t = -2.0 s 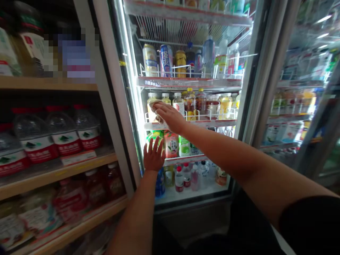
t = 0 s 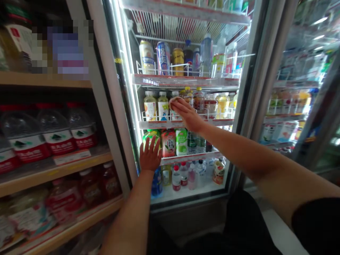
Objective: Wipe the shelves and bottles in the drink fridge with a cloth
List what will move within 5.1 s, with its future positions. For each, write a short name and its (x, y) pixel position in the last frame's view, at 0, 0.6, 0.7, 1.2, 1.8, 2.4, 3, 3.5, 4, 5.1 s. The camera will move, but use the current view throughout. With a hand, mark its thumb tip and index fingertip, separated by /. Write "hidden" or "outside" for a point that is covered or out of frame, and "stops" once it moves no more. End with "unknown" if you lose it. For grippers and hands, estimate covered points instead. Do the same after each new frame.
small white wiping cloth: (173, 103) (195, 110) (200, 105) (216, 112) (230, 121) (219, 130) (197, 127) (182, 132) (164, 129) (185, 139)
right hand: (181, 115)/(168, 108) (201, 119)/(190, 114) (205, 117)/(195, 110) (217, 120)/(211, 112) (228, 130)/(225, 120) (219, 136)/(215, 127) (200, 136)/(193, 128) (189, 140)/(177, 133) (172, 141)/(161, 135) (192, 150)/(180, 145)

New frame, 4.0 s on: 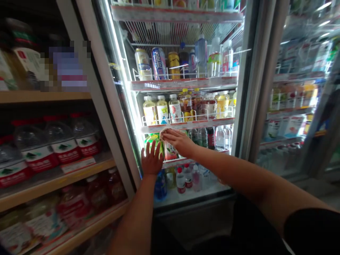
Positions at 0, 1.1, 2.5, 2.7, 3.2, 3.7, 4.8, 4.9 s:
small white wiping cloth: (164, 133) (185, 141) (230, 141) (230, 141) (210, 149) (194, 150) (165, 165) (166, 165)
right hand: (172, 144)/(161, 139) (192, 152)/(181, 147) (231, 149)/(225, 141) (232, 152)/(225, 143) (215, 157)/(207, 152) (200, 158)/(190, 155) (169, 174)/(163, 170) (168, 174)/(162, 171)

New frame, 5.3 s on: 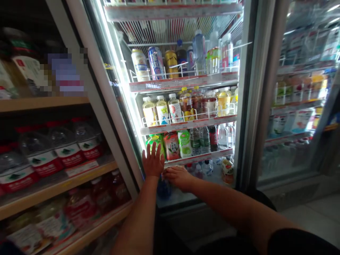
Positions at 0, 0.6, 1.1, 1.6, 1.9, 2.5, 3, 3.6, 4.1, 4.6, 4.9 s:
small white wiping cloth: (165, 173) (179, 168) (190, 161) (204, 162) (211, 159) (226, 154) (226, 142) (207, 144) (193, 147) (186, 149) (176, 146)
right hand: (173, 184)/(164, 180) (186, 175)/(178, 173) (197, 168)/(189, 166) (211, 168)/(202, 168) (220, 168)/(210, 164) (233, 161)/(225, 162) (232, 148)/(222, 147) (214, 151)/(204, 148) (201, 155)/(191, 152) (194, 158)/(183, 155) (186, 152)/(174, 147)

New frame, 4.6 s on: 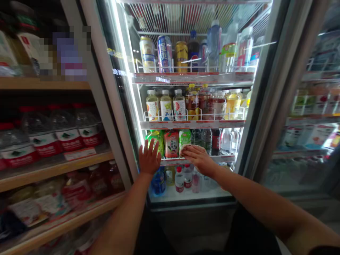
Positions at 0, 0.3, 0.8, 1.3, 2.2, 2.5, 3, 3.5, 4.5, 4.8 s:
small white wiping cloth: (184, 150) (174, 145) (171, 135) (175, 132) (180, 119) (182, 123) (193, 115) (192, 112) (182, 126) (174, 119)
left hand: (159, 152)/(158, 142) (158, 152)/(158, 142) (186, 159)/(180, 144) (186, 146)/(183, 132) (183, 137)/(187, 124) (188, 141)/(189, 127) (189, 132)/(200, 118) (188, 132)/(198, 118) (179, 141)/(186, 129) (173, 137)/(178, 124)
right hand: (191, 160)/(181, 156) (184, 153)/(171, 147) (180, 145)/(172, 132) (215, 132)/(217, 117) (202, 134)/(206, 116) (200, 136)/(207, 117) (199, 139)/(208, 117) (198, 142)/(207, 118) (199, 142)/(207, 118) unknown

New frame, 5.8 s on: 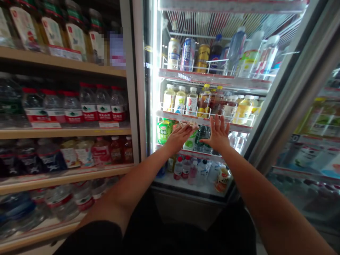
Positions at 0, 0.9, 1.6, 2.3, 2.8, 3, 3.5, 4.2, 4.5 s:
small white wiping cloth: (190, 126) (187, 126) (187, 140) (183, 133) (187, 131) (179, 120) (184, 118) (183, 107) (192, 117)
left hand: (183, 136)/(193, 129) (180, 137)/(190, 129) (177, 148)/(189, 142) (176, 144)/(186, 136) (177, 140)/(188, 134) (175, 133)/(182, 123) (177, 132)/(187, 122) (178, 122)/(186, 111) (182, 126)/(194, 118)

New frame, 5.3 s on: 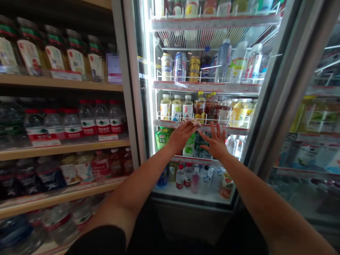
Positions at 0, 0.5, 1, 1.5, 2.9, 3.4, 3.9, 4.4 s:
small white wiping cloth: (194, 123) (197, 117) (186, 113) (190, 127) (179, 125) (172, 112) (183, 114) (182, 118)
left hand: (186, 133)/(196, 126) (189, 132)/(199, 122) (182, 129)/(189, 119) (183, 139)/(192, 130) (175, 137)/(182, 128) (172, 125)/(176, 115) (179, 127)/(185, 117) (179, 131)/(185, 122)

